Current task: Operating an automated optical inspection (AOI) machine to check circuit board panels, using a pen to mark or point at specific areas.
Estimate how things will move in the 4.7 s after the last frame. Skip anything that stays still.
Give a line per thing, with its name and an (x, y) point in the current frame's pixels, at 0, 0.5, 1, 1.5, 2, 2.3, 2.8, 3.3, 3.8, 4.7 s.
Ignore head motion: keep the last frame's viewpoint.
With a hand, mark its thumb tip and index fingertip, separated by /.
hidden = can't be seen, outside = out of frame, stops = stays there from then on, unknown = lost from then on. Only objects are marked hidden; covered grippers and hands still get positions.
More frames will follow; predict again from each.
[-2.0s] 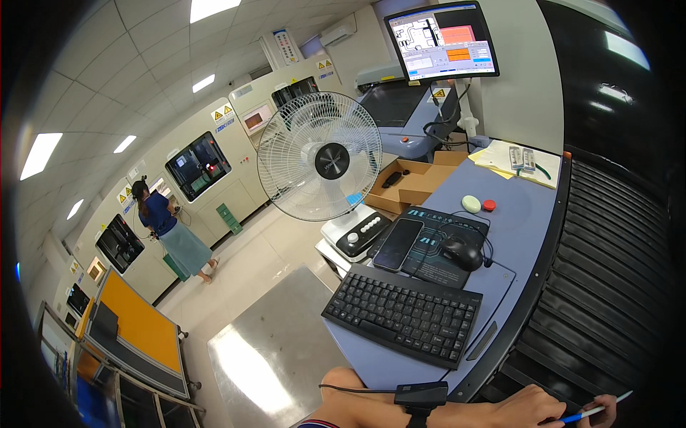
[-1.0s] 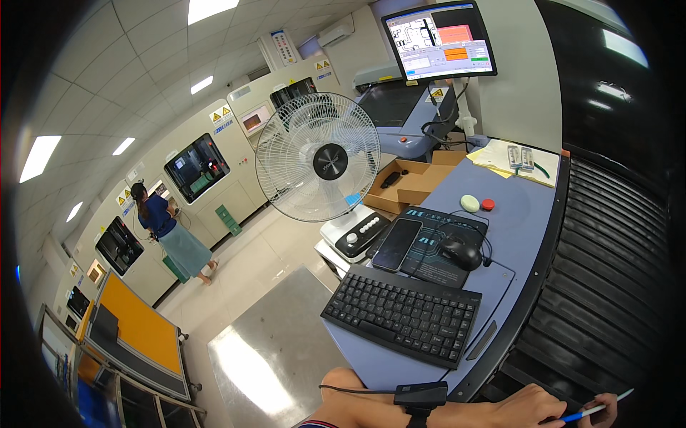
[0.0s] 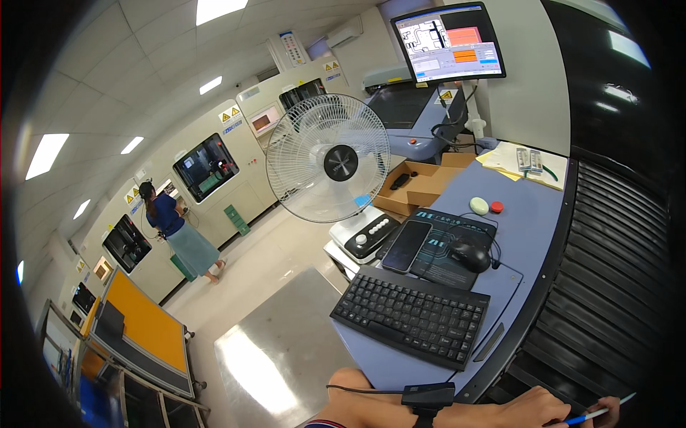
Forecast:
white pen with blue cap: (599, 412) (600, 411) (601, 411) (599, 411) (594, 414) (594, 414) (606, 396) (549, 249) (464, 245) (457, 249)
right hand: (587, 413)/(598, 399) (587, 413)/(598, 398) (587, 413)/(599, 397) (586, 414)/(598, 398) (580, 415)/(593, 404) (578, 417)/(591, 402) (596, 394)/(607, 382) (535, 246)/(546, 244) (450, 255)/(460, 231) (448, 256)/(451, 243)

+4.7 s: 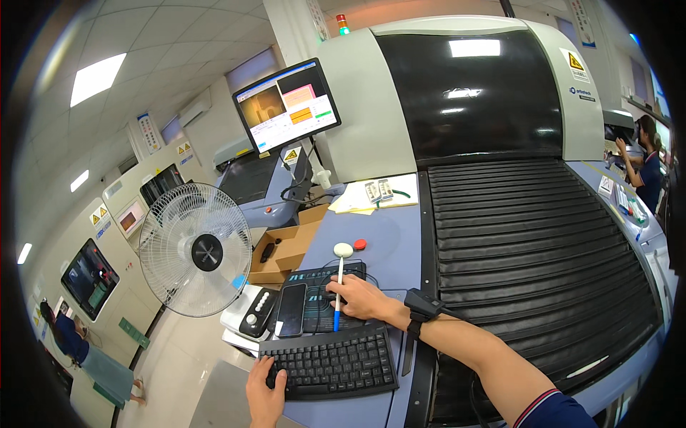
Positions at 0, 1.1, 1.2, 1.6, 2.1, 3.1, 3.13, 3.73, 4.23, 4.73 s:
white pen with blue cap: (339, 294) (337, 294) (337, 294) (339, 295) (339, 295) (361, 260) (371, 259) (595, 311) (591, 336) (637, 310)
left hand: (282, 373)/(270, 360) (285, 380)/(270, 362) (288, 380)/(272, 362) (291, 381)/(273, 362) (288, 381)/(271, 362) (293, 380)/(276, 361) (292, 383)/(275, 363) (266, 381)/(256, 365) (276, 382)/(256, 362) (290, 376)/(268, 355)
right hand: (334, 304)/(331, 292) (333, 305)/(330, 292) (333, 304)/(330, 293) (333, 305)/(332, 293) (336, 305)/(334, 293) (349, 264)/(354, 252) (357, 260)/(361, 248) (581, 300)/(578, 292) (573, 331)/(572, 325) (633, 293)/(632, 290)

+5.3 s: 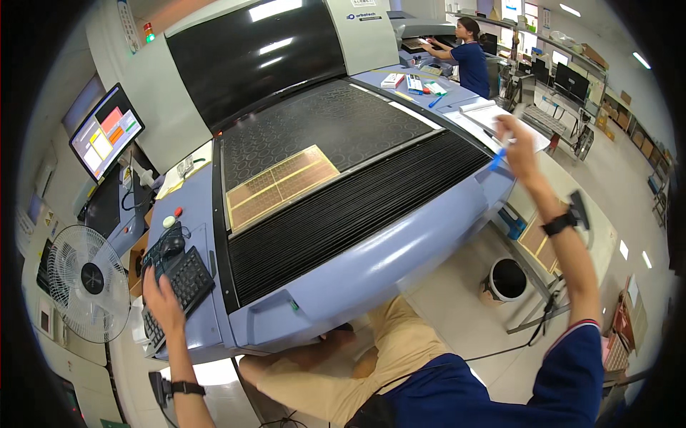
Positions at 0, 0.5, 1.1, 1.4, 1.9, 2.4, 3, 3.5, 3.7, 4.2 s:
white pen with blue cap: (505, 148) (293, 179) (292, 195) (310, 168) (395, 4) (458, 25) (332, 191) (329, 209) (330, 214) (336, 210)
left hand: (165, 278)/(155, 268) (281, 226)/(277, 210) (277, 235)/(278, 226) (300, 236)/(300, 226) (493, 299)/(479, 282) (512, 339)/(521, 318) (289, 208)/(286, 201) (296, 216)/(291, 210) (299, 219)/(296, 211) (304, 218)/(300, 212)
right hand: (505, 133)/(497, 117) (283, 176)/(283, 168) (283, 191)/(282, 181) (301, 158)/(301, 152) outside outside (315, 192)/(304, 179) (316, 216)/(303, 208) (317, 220)/(304, 214) (324, 218)/(310, 210)

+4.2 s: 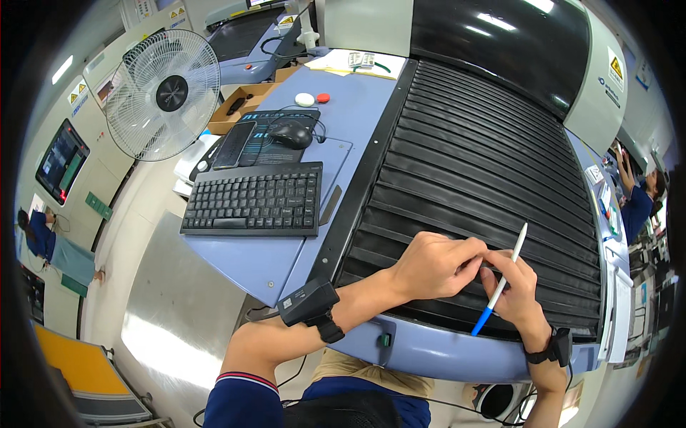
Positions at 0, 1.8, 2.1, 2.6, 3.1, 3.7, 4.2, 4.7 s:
white pen with blue cap: (503, 281) (484, 293) (513, 261) (486, 251) (550, 248) (503, 248) (483, 254) (479, 253)
copper circuit board panel: (471, 95) (471, 95) (471, 95) (471, 95) (528, 185) (464, 187) (452, 186) (456, 185)
left hand: (474, 259)/(479, 254) (458, 281)/(462, 273) (418, 201)/(411, 189) (412, 202)/(403, 172) (464, 262)/(483, 222) (404, 212)/(400, 186) (402, 224)/(383, 192) (299, 242)/(284, 209)
right hand: (484, 270)/(484, 256) (465, 286)/(469, 275) (496, 251)/(500, 235) (476, 243)/(483, 224) (536, 219)/(526, 214) (493, 237)/(499, 220) (465, 259)/(479, 235) (465, 256)/(481, 234)

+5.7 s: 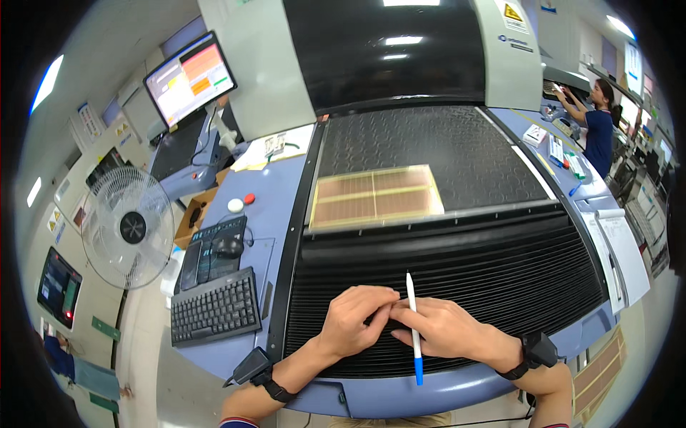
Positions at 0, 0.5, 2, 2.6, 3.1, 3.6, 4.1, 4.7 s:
white pen with blue cap: (414, 327) (431, 331) stops
left hand: (385, 305)/(393, 294) (397, 323)/(400, 311) (395, 323)/(395, 313) stops

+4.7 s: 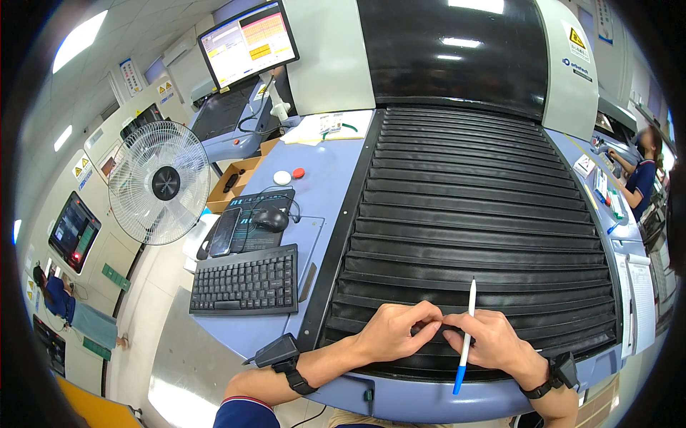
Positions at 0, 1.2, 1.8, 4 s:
white pen with blue cap: (467, 337) (466, 338) (495, 283) (457, 302)
copper circuit board panel: hidden (430, 127) (430, 127) (326, 315)
left hand: (436, 326)/(436, 318) (429, 317)/(430, 310) (377, 276)/(359, 238) (267, 342)/(268, 335)
right hand: (446, 337)/(447, 322) (446, 337)/(444, 320) (478, 284)/(484, 262) (433, 318)/(427, 314)

